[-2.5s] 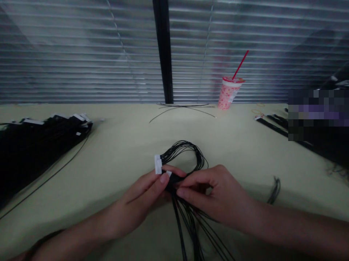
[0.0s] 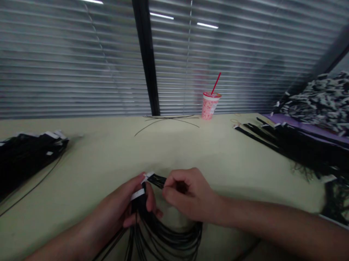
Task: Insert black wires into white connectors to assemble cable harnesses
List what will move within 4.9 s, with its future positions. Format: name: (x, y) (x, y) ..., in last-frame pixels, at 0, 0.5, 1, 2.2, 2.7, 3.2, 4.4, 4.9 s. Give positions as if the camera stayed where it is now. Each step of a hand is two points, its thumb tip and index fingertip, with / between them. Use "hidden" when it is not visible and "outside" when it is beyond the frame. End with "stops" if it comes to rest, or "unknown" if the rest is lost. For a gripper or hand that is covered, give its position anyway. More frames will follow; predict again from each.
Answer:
black wire harness with white connectors: (142, 203) (141, 203) (141, 204) (144, 213) (144, 214) (142, 204) (152, 188) (154, 189)
left hand: (148, 175)/(153, 206) (148, 177)/(151, 209) (151, 175)/(155, 210) (156, 182)/(157, 223) (157, 182)/(158, 225) unknown
right hand: (164, 198)/(165, 205) (167, 205)/(170, 208) (168, 202)/(168, 208) (165, 202)/(159, 216) (162, 203)/(161, 212) (165, 199)/(165, 196) (162, 222)/(159, 208) (165, 210)/(160, 209)

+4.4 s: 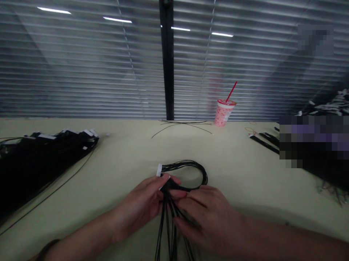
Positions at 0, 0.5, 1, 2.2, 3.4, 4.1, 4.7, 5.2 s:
black wire harness with white connectors: (169, 187) (172, 189) (172, 188) (162, 200) (163, 209) (163, 195) (161, 185) (160, 184)
left hand: (165, 177)/(178, 181) (168, 180)/(180, 182) (169, 179)/(180, 184) (169, 174)/(172, 207) (173, 180)/(172, 218) (164, 171)/(174, 200) (161, 167)/(168, 190) (159, 163)/(165, 183)
right hand: (179, 221)/(176, 207) (181, 210)/(176, 209) (190, 208)/(192, 217) (177, 190)/(176, 197) (180, 201)/(179, 214) (193, 174)/(191, 169) (193, 169)/(198, 170) (195, 170)/(194, 158)

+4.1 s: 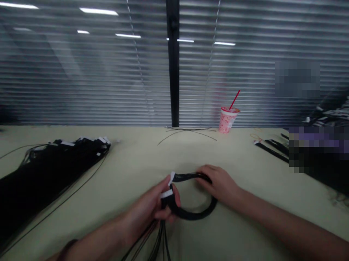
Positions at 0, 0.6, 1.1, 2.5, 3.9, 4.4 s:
black wire harness with white connectors: (170, 202) (168, 191) (167, 191) hidden (207, 128) (189, 124)
left hand: (171, 178)/(180, 206) (168, 174)/(174, 197) (166, 170)/(172, 190) unknown
right hand: (199, 181)/(196, 176) (199, 176)/(203, 177) (200, 177)/(200, 165) unknown

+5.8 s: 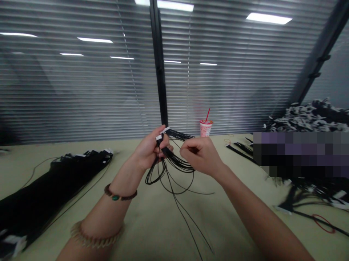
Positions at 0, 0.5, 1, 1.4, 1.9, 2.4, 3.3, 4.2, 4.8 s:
black wire harness with white connectors: (163, 146) (162, 148) (166, 151) (169, 152) (172, 155) (172, 154) (171, 154) (173, 148) (166, 140)
left hand: (165, 126)/(161, 146) (167, 126)/(162, 149) (172, 131)/(167, 154) (175, 132)/(170, 155) (178, 135)/(175, 159) (178, 135)/(175, 158) (178, 136)/(175, 155) (174, 129)/(179, 148) (160, 124)/(173, 136)
right hand: (184, 150)/(186, 160) (186, 149)/(187, 159) (185, 148)/(186, 156) (182, 148)/(185, 156) (186, 149)/(186, 159) (185, 149)/(184, 158) (181, 146)/(185, 154) (196, 135)/(201, 133) (178, 147)/(179, 149)

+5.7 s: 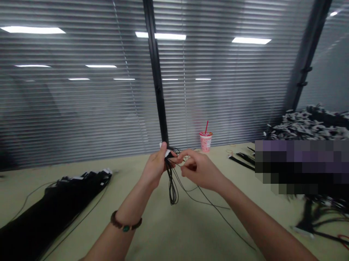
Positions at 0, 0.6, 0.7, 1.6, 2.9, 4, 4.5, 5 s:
black wire harness with white connectors: (170, 157) (167, 185) (162, 205) (161, 225) (162, 228) (163, 228) (163, 228) (161, 221)
left hand: (167, 144)/(176, 156) (165, 178)/(168, 187) (163, 192)/(167, 203) (165, 205)/(167, 224) (167, 205)/(172, 223) (169, 204)/(171, 222) (168, 206)/(170, 228) (166, 199)/(169, 218)
right hand: (184, 171)/(178, 166) (219, 132)/(214, 129) (197, 151)/(192, 146) (173, 217)/(172, 223) (172, 218)/(174, 224) (172, 220)/(176, 226) (173, 219)/(175, 224) (172, 211)/(172, 208)

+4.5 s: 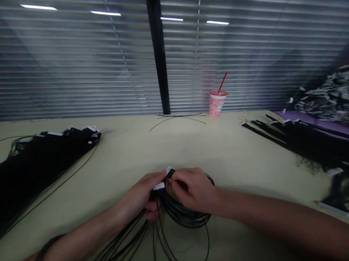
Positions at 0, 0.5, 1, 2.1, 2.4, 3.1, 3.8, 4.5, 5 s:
black wire harness with white connectors: (161, 194) (159, 186) (159, 176) (155, 171) (151, 170) (154, 166) (157, 187) stops
left hand: (168, 171)/(170, 194) (165, 164)/(169, 184) (158, 156)/(167, 170) (154, 158)/(164, 168) (151, 157)/(161, 166) (156, 155)/(158, 166) (163, 162)/(167, 188) (161, 163)/(165, 191) (163, 163)/(166, 192)
right hand: (173, 184)/(176, 189) (173, 175)/(172, 172) (185, 156)/(191, 154) (168, 188)/(162, 195) (168, 185)/(175, 199) (223, 106)/(219, 99) (172, 182)/(170, 190) (174, 183)/(175, 189) (174, 183)/(175, 189)

